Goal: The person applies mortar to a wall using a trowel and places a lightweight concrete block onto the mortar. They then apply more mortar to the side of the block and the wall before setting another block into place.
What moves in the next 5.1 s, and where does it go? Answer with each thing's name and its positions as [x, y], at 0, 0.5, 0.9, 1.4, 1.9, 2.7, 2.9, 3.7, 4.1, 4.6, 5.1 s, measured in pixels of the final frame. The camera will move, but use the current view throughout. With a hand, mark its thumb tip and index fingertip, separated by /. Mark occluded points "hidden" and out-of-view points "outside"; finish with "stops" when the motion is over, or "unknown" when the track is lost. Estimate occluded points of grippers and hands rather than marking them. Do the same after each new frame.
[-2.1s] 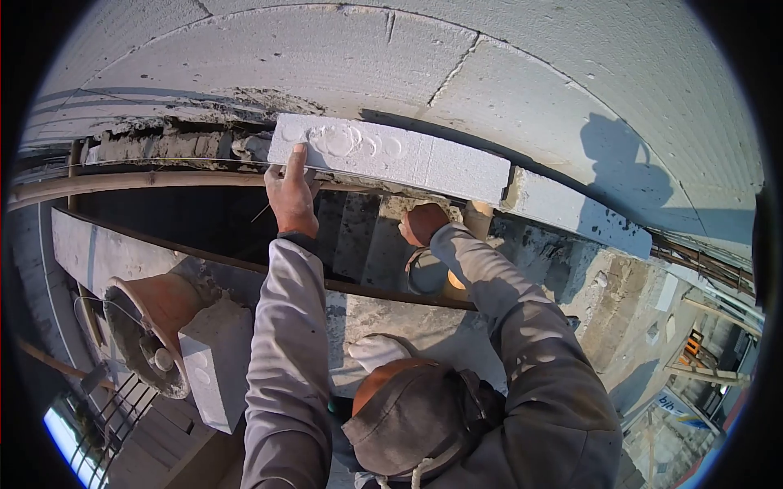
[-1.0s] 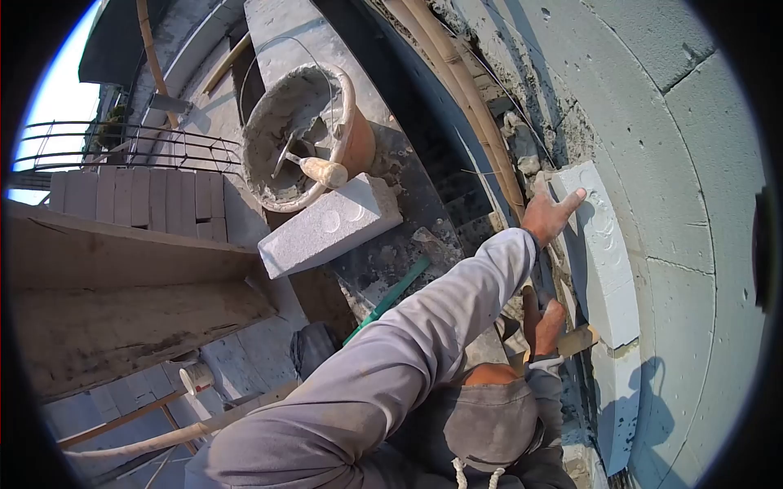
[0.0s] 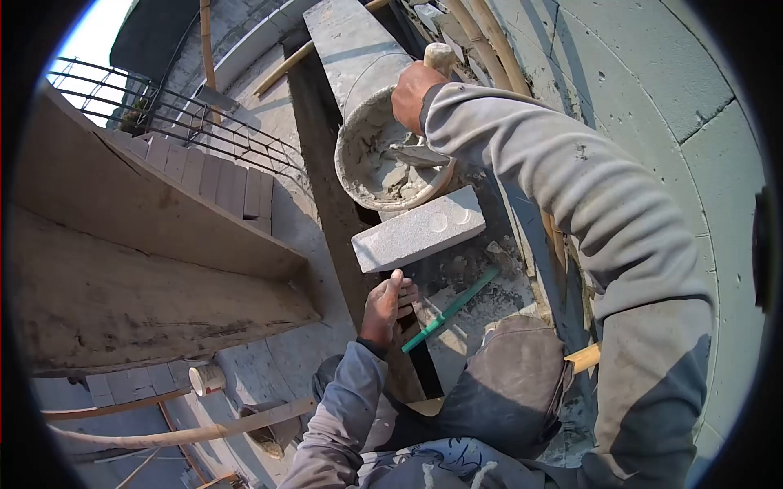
steel trowel with wooden handle: [418, 147] [396, 164] [392, 167] [401, 144] [623, 329] [647, 381] [641, 380] [655, 377] [649, 379] [656, 409] [635, 389]
left hand: [397, 273]/[411, 283] [384, 218]/[383, 215] [392, 219]/[385, 210] [397, 221]/[388, 208] [539, 240]/[524, 215] [635, 261]/[618, 260] stops
right hand: [420, 117]/[419, 116] [395, 131]/[390, 129] [423, 145]/[418, 139] [443, 181]/[451, 165] [618, 371]/[624, 365] [645, 419]/[656, 413] [639, 422]/[645, 417] [650, 424]/[658, 415] [649, 421]/[652, 417] [643, 442]/[651, 443] [616, 418]/[625, 418]

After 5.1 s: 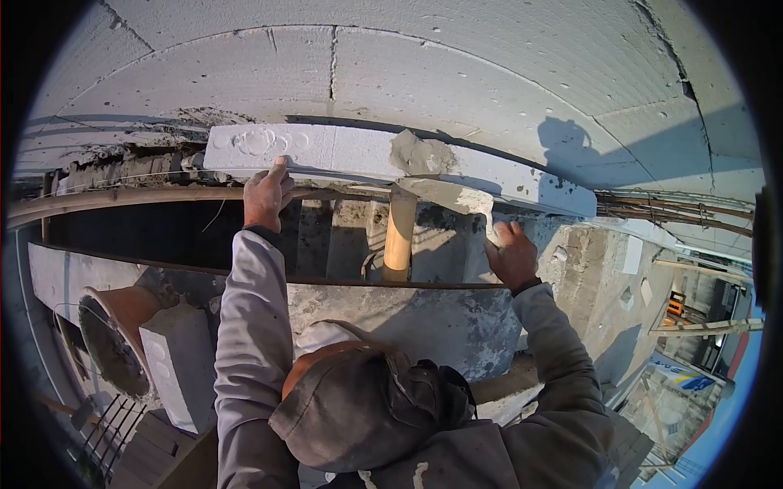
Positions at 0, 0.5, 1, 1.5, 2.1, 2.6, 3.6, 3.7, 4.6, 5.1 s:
steel trowel with wooden handle: [467, 199] [467, 210] [456, 195] [470, 207] [461, 207] [502, 156] [467, 170] [448, 177] [462, 185] [458, 167]
right hand: [487, 242]/[496, 230] [477, 255]/[492, 248] [462, 224]/[475, 210] [475, 245]/[490, 239] [469, 247]/[483, 238] [505, 183]/[515, 170] [496, 221]/[506, 221] [475, 227]/[487, 229] [483, 232]/[496, 227] [474, 223]/[494, 212]

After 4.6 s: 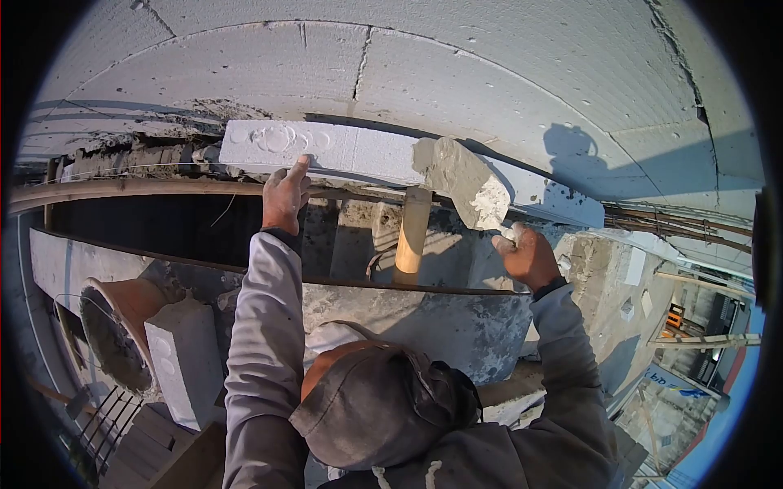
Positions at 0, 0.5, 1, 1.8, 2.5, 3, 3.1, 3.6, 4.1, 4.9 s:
steel trowel with wooden handle: [481, 193] [479, 176] [499, 177] [481, 204] [514, 195] [459, 214] [455, 209] [464, 216] [454, 229] [466, 235]
left hand: [303, 156]/[303, 163] [303, 158]/[303, 163] [302, 157]/[301, 163] [302, 156]/[302, 163] [302, 157]/[301, 165] [303, 158]/[300, 166] [303, 158]/[301, 166] [303, 158]/[300, 167] [308, 162]/[305, 171] [312, 165]/[315, 174]
right hand: [499, 240]/[511, 235] [493, 231]/[511, 222] [508, 226]/[525, 222] [503, 245]/[514, 246] [526, 238]/[539, 243] [489, 255]/[499, 244] [484, 249]/[495, 237] [482, 253]/[493, 244] [483, 271]/[496, 266] [491, 267]/[503, 259]

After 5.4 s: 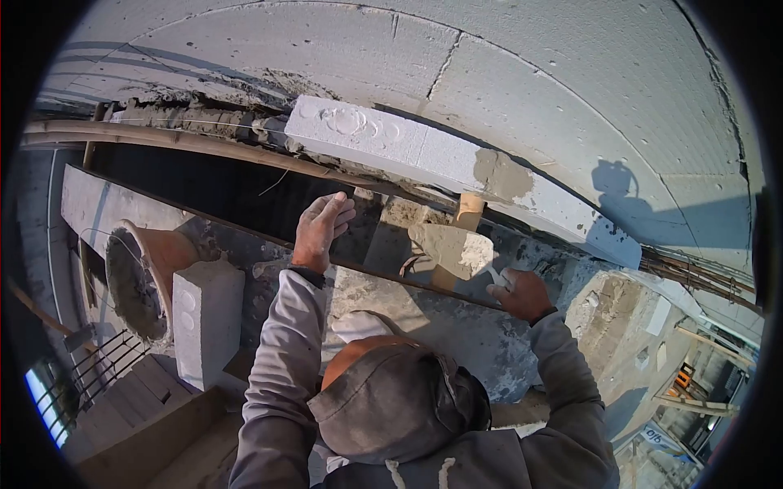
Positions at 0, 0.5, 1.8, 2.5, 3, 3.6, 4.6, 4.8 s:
steel trowel with wooden handle: [464, 252] [240, 261] [137, 230] [125, 175] [144, 270] [134, 274] [138, 279] [138, 279]
short white lightweight concrete block: [206, 322] [206, 322] [206, 322] [206, 322] [206, 322] [206, 322] [219, 329] [195, 325]
left hand: [341, 194]/[346, 197] [228, 358]/[238, 350] [192, 367]/[173, 377] [189, 366]/[172, 377] [191, 367]/[173, 376] [203, 362]/[169, 367] [224, 376]/[180, 386] [208, 402]/[186, 419]
right hand: [492, 291]/[504, 284] [275, 293]/[287, 273] [128, 220]/[140, 194] [150, 180]/[139, 165] [159, 268]/[150, 264] [133, 259]/[131, 249] [223, 349]/[191, 349] [190, 351]/[152, 321]

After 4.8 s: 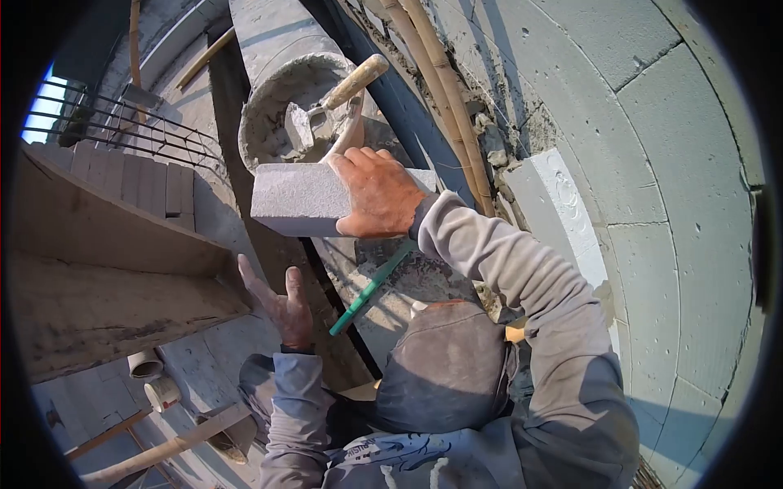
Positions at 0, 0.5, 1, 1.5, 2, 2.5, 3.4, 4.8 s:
short white lightweight concrete block: [340, 199] [551, 136] [518, 79] [506, 106] [499, 111] stops
left hand: [293, 269]/[243, 260] [348, 264]/[334, 255] [395, 199]/[386, 196] [403, 193]/[400, 196] [423, 189]/[421, 201] [464, 144]/[462, 151] [497, 111]/[500, 123] [495, 109]/[493, 125]
right hand: [348, 218]/[338, 158] [581, 129]/[617, 94] [519, 66]/[555, 50] [503, 98]/[533, 85] [500, 105]/[529, 90] [507, 99]/[526, 88] [506, 96]/[517, 82] [507, 92]/[515, 86]

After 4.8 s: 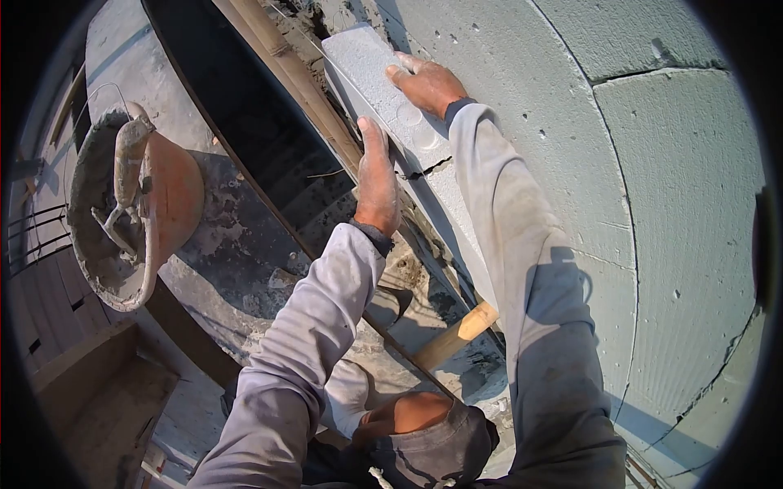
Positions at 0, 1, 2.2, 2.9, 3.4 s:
left hand: [359, 120]/[369, 126] [359, 142]/[381, 144] [221, 292]/[241, 273] [201, 327]/[217, 309] [177, 342]/[190, 323]

